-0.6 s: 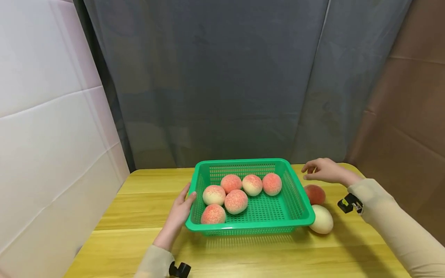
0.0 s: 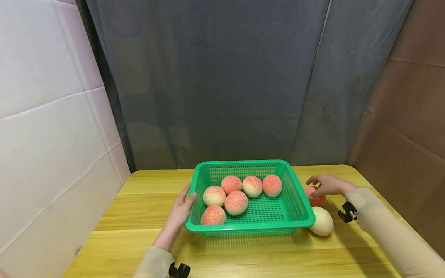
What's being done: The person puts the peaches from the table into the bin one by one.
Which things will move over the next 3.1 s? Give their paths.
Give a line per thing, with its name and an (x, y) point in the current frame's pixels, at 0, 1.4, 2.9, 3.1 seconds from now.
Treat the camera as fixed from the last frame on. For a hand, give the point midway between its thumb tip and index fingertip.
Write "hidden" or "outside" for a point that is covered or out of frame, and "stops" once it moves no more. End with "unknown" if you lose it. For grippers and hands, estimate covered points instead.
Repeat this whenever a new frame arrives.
pink peach: (316, 197) (315, 196) (320, 177) (316, 175)
right hand: (298, 191) (297, 197) (306, 176) (302, 174)

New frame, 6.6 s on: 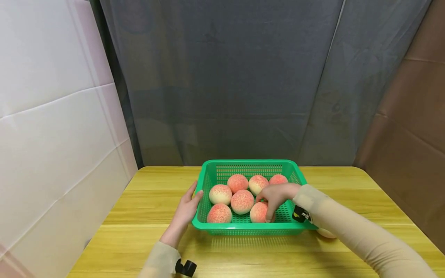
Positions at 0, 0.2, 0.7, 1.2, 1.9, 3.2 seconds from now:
right hand: (252, 214) (251, 214) (251, 214) (251, 216) (254, 217) (291, 178)

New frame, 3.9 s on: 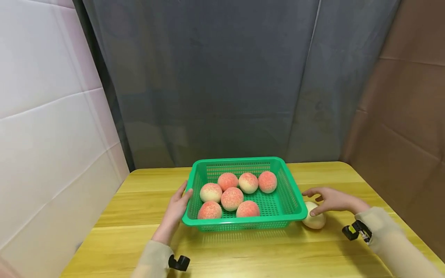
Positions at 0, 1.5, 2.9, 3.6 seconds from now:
pale yellow peach: (314, 215) (313, 215) (323, 192) (301, 180)

